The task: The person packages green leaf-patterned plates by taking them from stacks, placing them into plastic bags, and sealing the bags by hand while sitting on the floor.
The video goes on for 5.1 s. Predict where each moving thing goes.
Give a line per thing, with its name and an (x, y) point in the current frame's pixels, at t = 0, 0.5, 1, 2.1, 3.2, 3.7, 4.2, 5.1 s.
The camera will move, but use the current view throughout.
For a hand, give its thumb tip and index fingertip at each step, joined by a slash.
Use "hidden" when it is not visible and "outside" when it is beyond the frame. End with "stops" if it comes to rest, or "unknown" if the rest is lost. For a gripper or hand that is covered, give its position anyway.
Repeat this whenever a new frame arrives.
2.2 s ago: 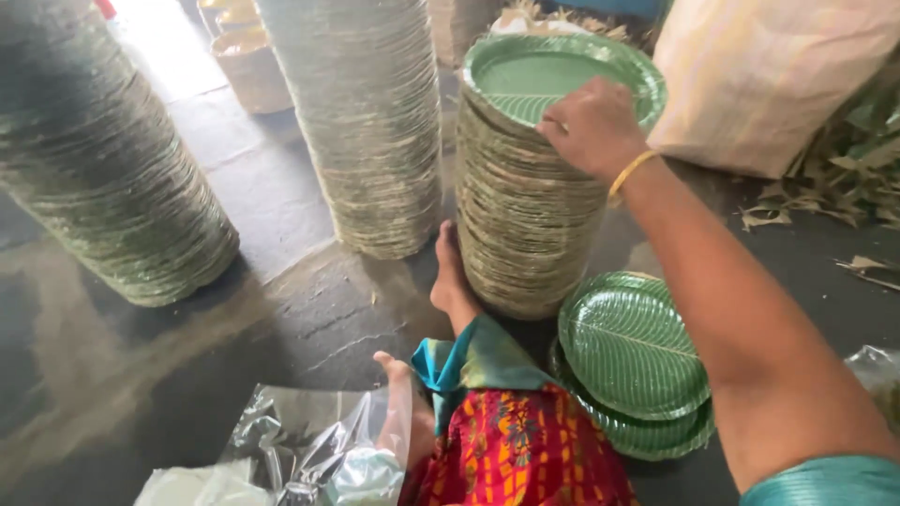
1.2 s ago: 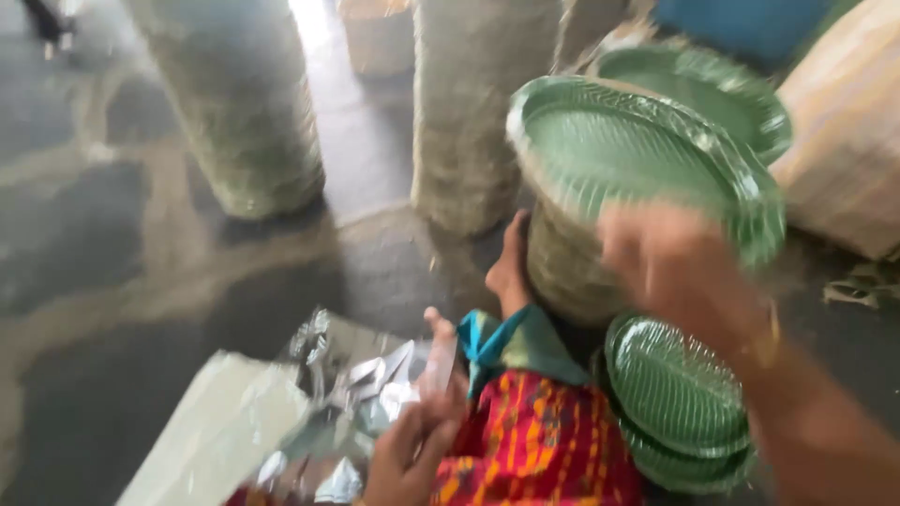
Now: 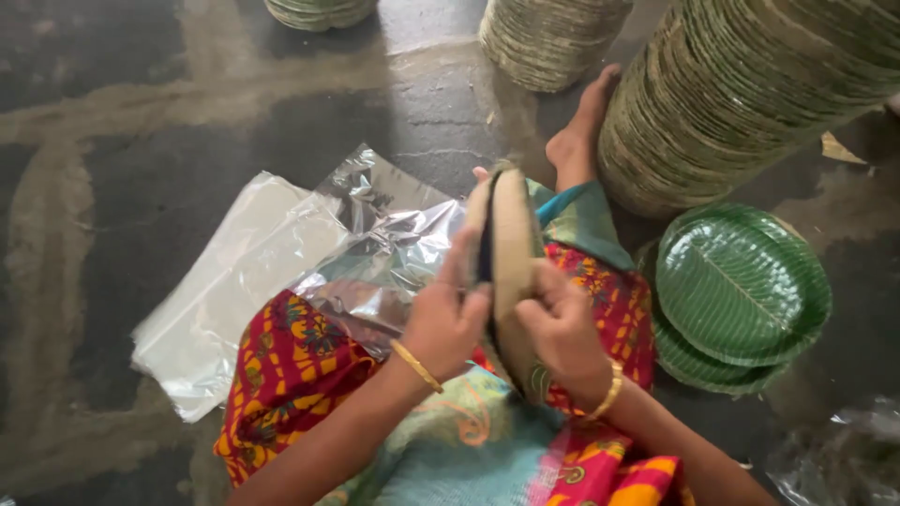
bunch of green leaf-patterned plates: (506, 274) (269, 287) hidden (584, 305) (623, 311) (640, 307) (646, 317) (641, 344)
few green leaf-patterned plates: hidden hidden hidden outside (631, 305) (644, 302) (651, 313) (644, 340)
left hand: (492, 294)/(464, 228) (149, 382)/(116, 355) unknown
right hand: (531, 305)/(515, 273) (456, 377)/(438, 373) (678, 326)/(680, 315) outside (558, 320)/(569, 278) (563, 306)/(577, 264) (576, 303)/(591, 264) (566, 365)/(582, 313)

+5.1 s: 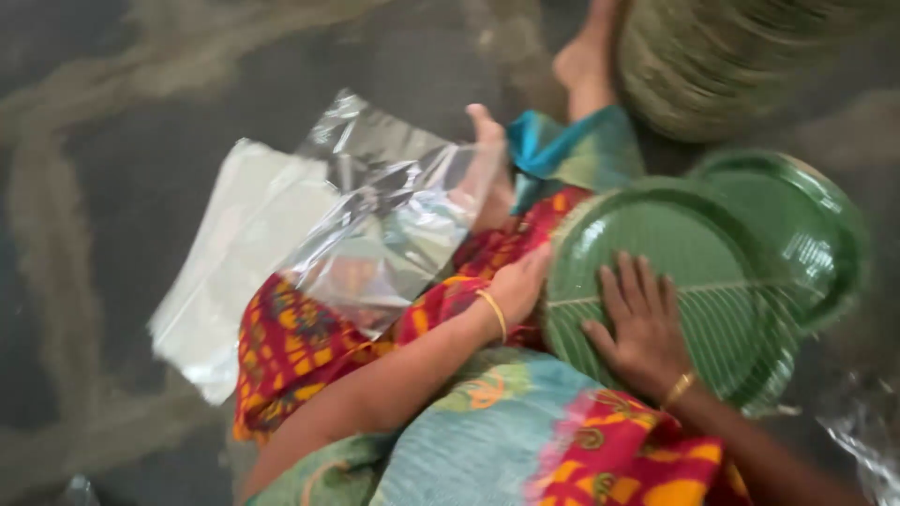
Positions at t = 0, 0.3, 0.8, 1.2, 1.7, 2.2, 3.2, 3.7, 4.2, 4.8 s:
bunch of green leaf-patterned plates: (669, 298) (665, 293) (648, 287) stops
clear plastic bag: (391, 211) (379, 197) (330, 250) (356, 269) (372, 280) (366, 271) (367, 230) (397, 250) (376, 277) (349, 285)
few green leaf-patterned plates: (672, 295) (667, 290) (650, 283) stops
left hand: (544, 256)/(538, 243) (405, 289)/(404, 260) (373, 291)/(358, 276) (392, 359)/(397, 333) (390, 334)/(384, 325) (397, 322)/(387, 328) (374, 271)/(373, 266) (364, 291)/(360, 287) (365, 279)/(347, 281) (287, 161)/(257, 146)
right hand: (582, 325)/(599, 267) (568, 337)/(582, 274) (564, 335)/(567, 276) (412, 313)/(374, 280) (462, 282)/(453, 275) (439, 298)/(440, 290) (412, 255)/(397, 208) (428, 272)/(431, 259) (376, 281)/(372, 256) (358, 255)/(345, 220)

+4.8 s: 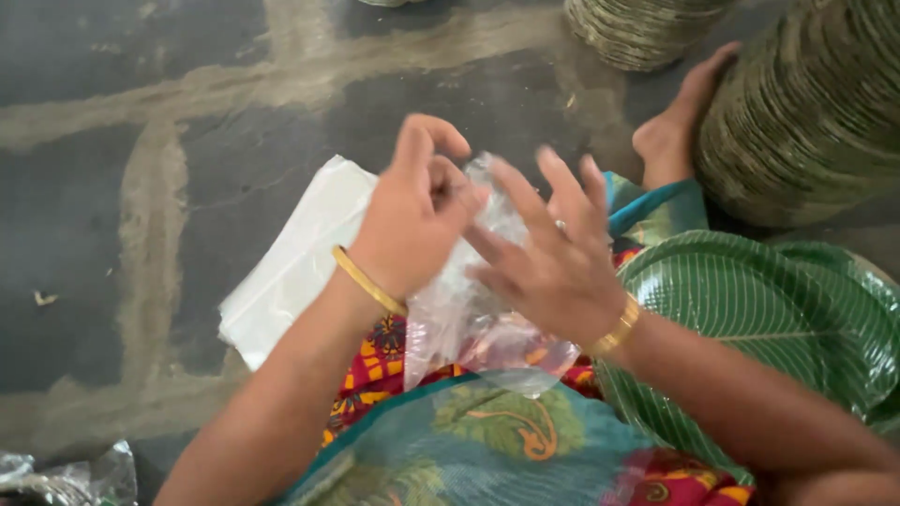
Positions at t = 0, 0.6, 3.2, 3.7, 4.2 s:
clear plastic bag: (478, 288) (547, 221) hidden hidden hidden
bunch of green leaf-patterned plates: hidden hidden outside outside (592, 283)
left hand: (461, 173)/(438, 157) (488, 205)/(510, 169) unknown
right hand: (484, 264)/(482, 232) (709, 180)/(704, 159) outside outside (593, 314)/(568, 304)

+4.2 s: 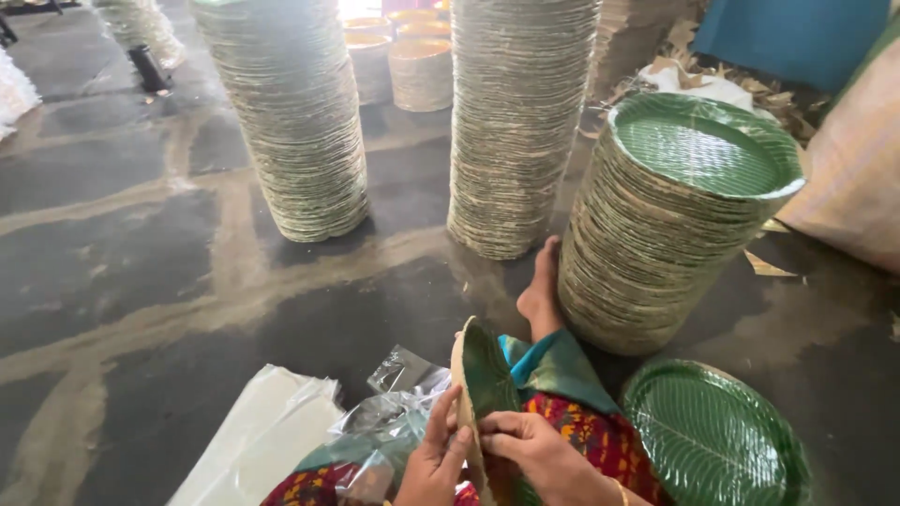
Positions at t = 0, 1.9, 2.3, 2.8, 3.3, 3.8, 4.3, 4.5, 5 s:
bunch of small green plates: (714, 436) (706, 433) (702, 434) (728, 424) (594, 458) (749, 344) (744, 423) stops
bunch of green leaf-patterned plates: (485, 408) hidden (551, 429) (561, 435) (530, 444) (578, 470) (583, 465) (584, 461) (580, 448)
few green leaf-patterned plates: (706, 145) (706, 145) (706, 145) (706, 145) (706, 145) (706, 145) (706, 145) (698, 147) (679, 139)
right hand: (488, 432)/(471, 431) (660, 482)/(659, 480) (660, 495)/(669, 493) (721, 464)/(717, 457) outside (806, 406)/(805, 399) (711, 256)/(718, 247) (676, 192)/(683, 180) (714, 174)/(718, 172)

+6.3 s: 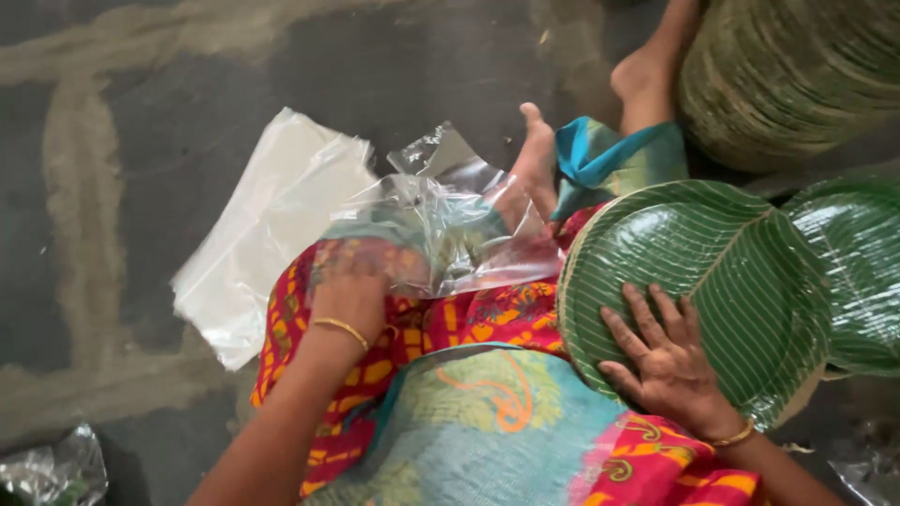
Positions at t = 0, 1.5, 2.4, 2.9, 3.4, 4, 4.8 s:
bunch of green leaf-patterned plates: (693, 306) (694, 302) (694, 302) (694, 302) (694, 302) (599, 286) (786, 480)
clear plastic bag: (443, 218) (391, 244) (330, 222) (387, 135) (590, 179) (604, 296) (739, 434)
few green leaf-patterned plates: (697, 301) (698, 296) (698, 296) (698, 296) (698, 296) (598, 281) (797, 479)
left hand: (392, 292)/(393, 264) (421, 278)/(401, 280) (250, 88)/(240, 101) (280, 197)/(295, 161) (540, 290)/(583, 265) (414, 347)/(430, 322) unknown
right hand: (601, 368)/(602, 313) (491, 248)/(490, 243) (473, 316)/(472, 310) (499, 119)/(502, 113) (714, 179)/(715, 153) (719, 421)/(724, 361) (742, 458)/(764, 408)

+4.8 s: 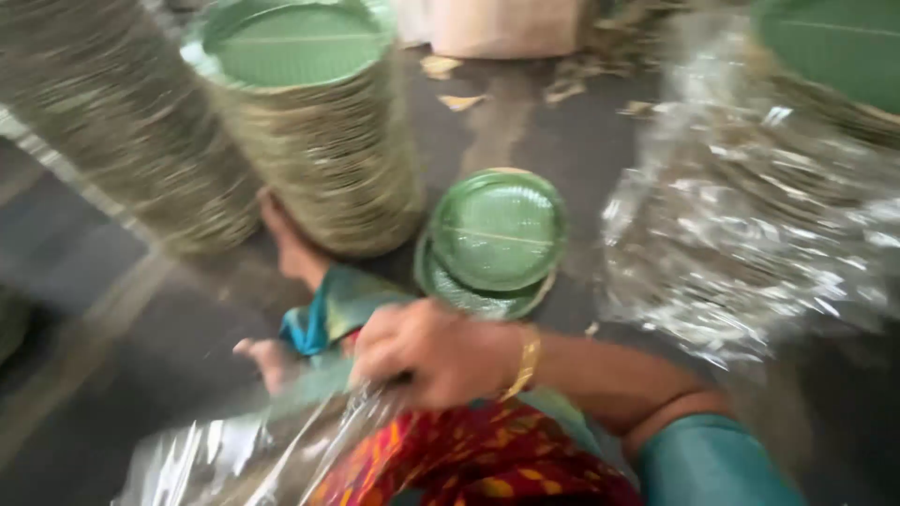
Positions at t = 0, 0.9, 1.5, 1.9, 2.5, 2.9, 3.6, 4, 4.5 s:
bunch of green leaf-patterned plates: (291, 39) (291, 39) (283, 38) (235, 133) (309, 412) (305, 406) (219, 449) outside (297, 481)
right hand: (397, 425)/(370, 396) (621, 91)/(656, 69) (324, 89)/(332, 89) (282, 195)/(313, 194) (292, 503)/(272, 493) (306, 505)/(293, 504) (327, 396)/(312, 398) (379, 482)/(354, 486) (520, 290)/(519, 287)

